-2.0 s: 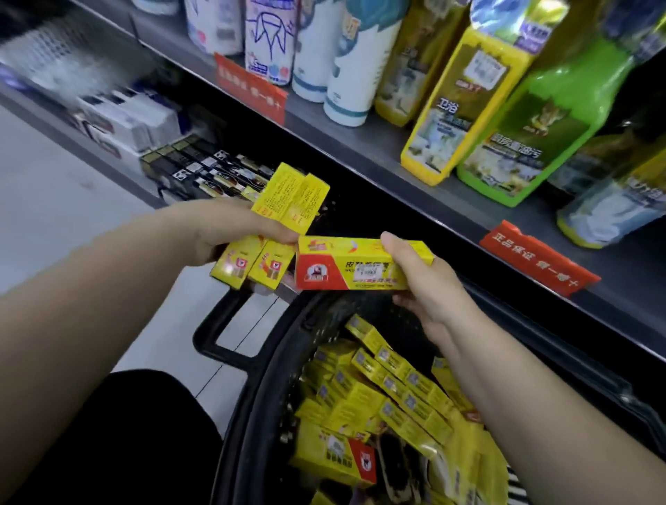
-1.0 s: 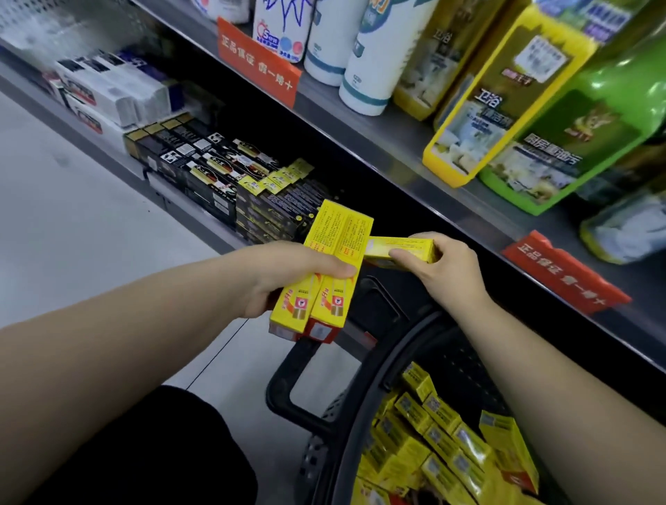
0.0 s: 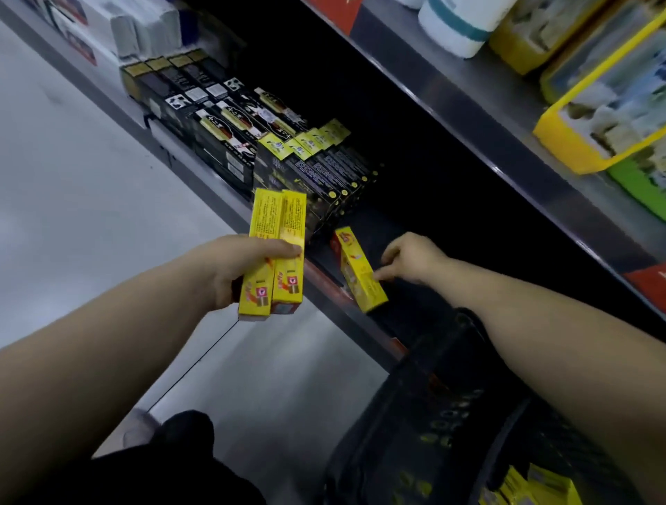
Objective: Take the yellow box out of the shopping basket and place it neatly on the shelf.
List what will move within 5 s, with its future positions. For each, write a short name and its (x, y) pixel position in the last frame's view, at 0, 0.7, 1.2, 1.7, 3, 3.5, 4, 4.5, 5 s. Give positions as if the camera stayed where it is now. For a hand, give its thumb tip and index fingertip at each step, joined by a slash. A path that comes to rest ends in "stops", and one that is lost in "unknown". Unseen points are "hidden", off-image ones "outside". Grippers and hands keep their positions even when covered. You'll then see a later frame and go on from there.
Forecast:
yellow shoe polish box: (359, 269) (344, 264) (352, 275) stops
yellow shoe polish box: (290, 251) (286, 252) (321, 267) (400, 225) (367, 262) stops
yellow shoe polish box: (261, 253) (260, 259) (286, 269) (284, 262) (318, 280) (404, 238) (371, 245) (375, 248) (381, 251)
left hand: (300, 253)/(292, 256) (296, 255)/(291, 256) (322, 275)/(330, 280) (313, 254)/(303, 262) (326, 275)/(326, 275) (325, 266)/(322, 266) (323, 262)/(325, 265) (443, 272)/(448, 271) outside
right hand: (370, 278)/(383, 268) (351, 288)/(352, 246) (313, 250)/(304, 238) (407, 201)/(416, 221) (356, 281)/(331, 210) (407, 252)/(414, 241) (387, 269)/(380, 234) (434, 259)/(428, 240) outside/(553, 483)

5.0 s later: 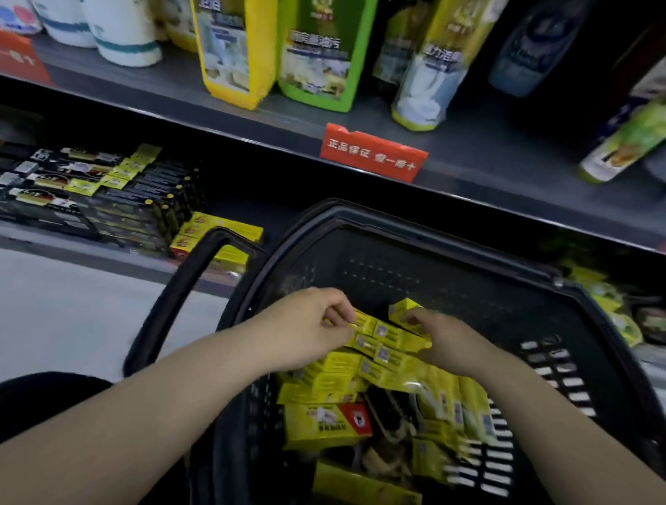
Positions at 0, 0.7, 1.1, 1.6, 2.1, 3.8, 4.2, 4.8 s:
yellow shoe polish box: (410, 315) (433, 350) (370, 332) (361, 327) (372, 331) (38, 209) (65, 197) (82, 185)
yellow shoe polish box: hidden hidden hidden (411, 345) (401, 342) (81, 209) (100, 194) (112, 181)
yellow shoe polish box: hidden hidden hidden hidden hidden (205, 183) (219, 201) (232, 217)
left hand: (358, 329)/(362, 326) (400, 353)/(382, 310) (389, 314)/(372, 309) (378, 308)/(366, 319) (404, 348)/(383, 319) (94, 205)/(68, 214) (102, 188)/(78, 205) (116, 178)/(97, 190)
right hand: (421, 352)/(399, 314) (409, 313)/(417, 313) (414, 313)/(407, 309) (408, 333)/(408, 325) (425, 300)/(403, 319) (225, 157)/(228, 167) unknown

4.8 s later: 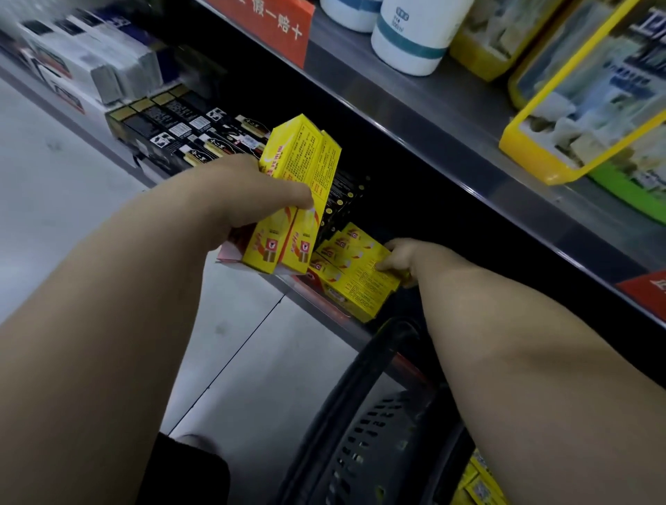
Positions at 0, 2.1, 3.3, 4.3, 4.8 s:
yellow shoe polish box: (277, 194) (302, 221) (388, 223) (393, 228) (393, 228)
yellow shoe polish box: (311, 203) (379, 241) (387, 242) stops
yellow shoe polish box: hidden hidden hidden outside (570, 493)
left hand: (317, 201)/(286, 202) (332, 228)/(285, 219) (378, 241)/(363, 221) (569, 460)/(561, 430) outside
right hand: (373, 270)/(380, 261) (358, 241)/(371, 180) (408, 239)/(409, 218) (567, 405)/(551, 379) (540, 495)/(557, 450)

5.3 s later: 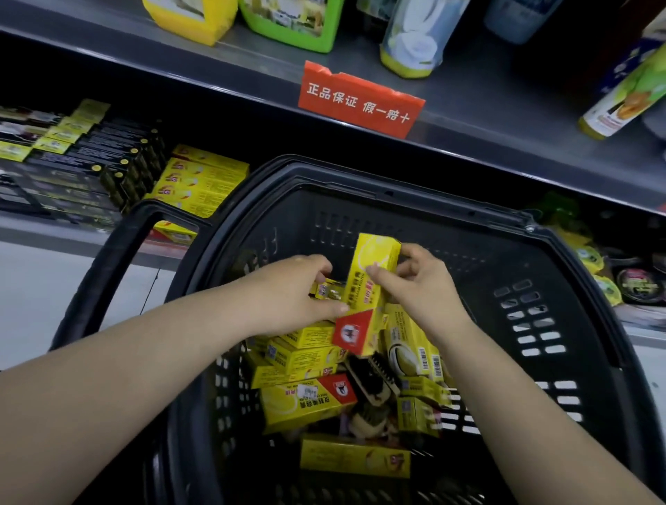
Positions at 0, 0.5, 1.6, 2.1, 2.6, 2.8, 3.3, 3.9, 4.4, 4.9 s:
yellow shoe polish box: (365, 295) (317, 271) (327, 267) (334, 273) (325, 283) (323, 281) (321, 287) (339, 288) (6, 137) outside
yellow shoe polish box: hidden (354, 299) (343, 280) (344, 280) (337, 283) (334, 282) (337, 294) (360, 288) (140, 158) (27, 222)
yellow shoe polish box: hidden hidden (361, 292) (349, 301) (363, 302) (358, 307) (362, 294) (387, 292) (269, 228) (150, 155)
left hand: (351, 306)/(340, 267) (346, 281)/(316, 246) (349, 265)/(323, 246) (345, 267)/(322, 256) (340, 270)/(308, 257) (334, 269)/(309, 260) (341, 280)/(319, 277) (379, 305)/(358, 287) (141, 184)/(160, 170) (38, 220)/(43, 233)
right hand: (365, 264)/(381, 253) (362, 342)/(365, 307) (369, 269)/(356, 271) (352, 313)/(337, 279) (346, 306)/(336, 296) (344, 303)/(335, 297) (357, 257)/(336, 274) (382, 255)/(357, 256) (293, 166)/(304, 174) (154, 108)/(199, 136)

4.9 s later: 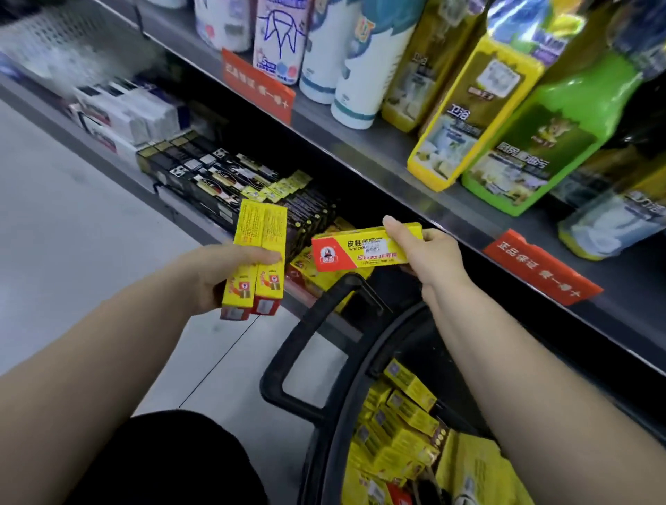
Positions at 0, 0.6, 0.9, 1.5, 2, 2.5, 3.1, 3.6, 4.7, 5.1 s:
yellow shoe polish box: (242, 260) (236, 249) (239, 251) (252, 257) (271, 261) (263, 259) (278, 260) (294, 273) (342, 246) (347, 250)
yellow shoe polish box: (271, 259) (261, 241) (263, 244) (274, 250) (297, 257) (361, 238) (334, 258) hidden (335, 255) (335, 255)
yellow shoe polish box: (366, 248) (335, 259) (323, 271) (321, 269) (329, 270) stops
left hand: (279, 262)/(272, 269) (266, 244)/(247, 241) (268, 246)/(248, 242) (277, 255)/(258, 249) (299, 266)/(288, 254) (266, 228)/(268, 250) (277, 237)/(273, 250) (303, 245)/(290, 244) (324, 285)/(323, 278) (387, 257)/(403, 264)
right hand: (381, 218)/(396, 242) (344, 265)/(355, 249) (343, 293)/(352, 269) (336, 294)/(349, 272) (300, 266)/(287, 198) (369, 258)/(388, 246) (341, 280)/(351, 255) (311, 266)/(294, 229) (360, 258)/(360, 233) (424, 311)/(415, 305)

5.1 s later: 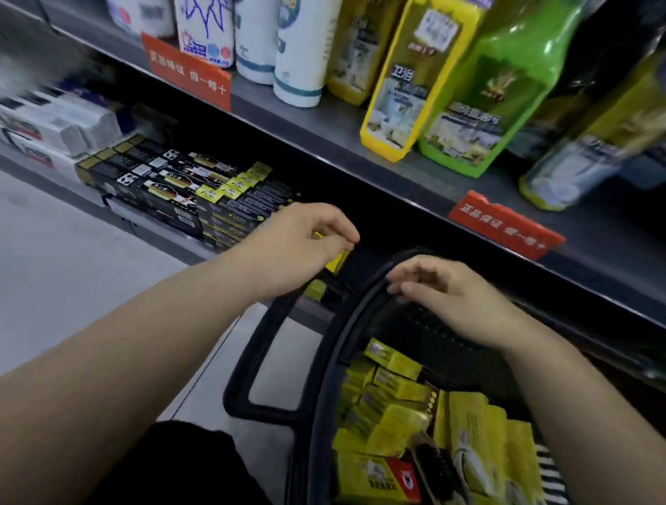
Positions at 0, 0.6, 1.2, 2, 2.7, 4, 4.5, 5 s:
yellow shoe polish box: (393, 359) (426, 354) (415, 349) (444, 374) (427, 352) (232, 275) (320, 327) (267, 255)
yellow shoe polish box: hidden hidden (405, 385) (466, 382) (452, 359) (267, 265) (353, 319) (292, 253)
yellow shoe polish box: hidden hidden hidden (473, 449) (402, 421) (340, 259) (409, 281) (356, 232)
black plastic shopping basket: (458, 406) (458, 406) (458, 406) (458, 406) (458, 406) (458, 406) (458, 406) (522, 438)
left hand: (349, 238)/(366, 242) (425, 363)/(415, 320) (437, 351)/(420, 324) (491, 411)/(453, 349) (469, 379)/(434, 343) (284, 265)/(271, 266) (367, 319)/(357, 320) (303, 252)/(270, 249)
right hand: (397, 288)/(386, 283) (411, 345)/(413, 328) (412, 400)/(394, 354) (488, 355)/(461, 335) (415, 439)/(402, 393) (325, 214)/(319, 230) (384, 250)/(385, 264) (371, 209)/(379, 230)

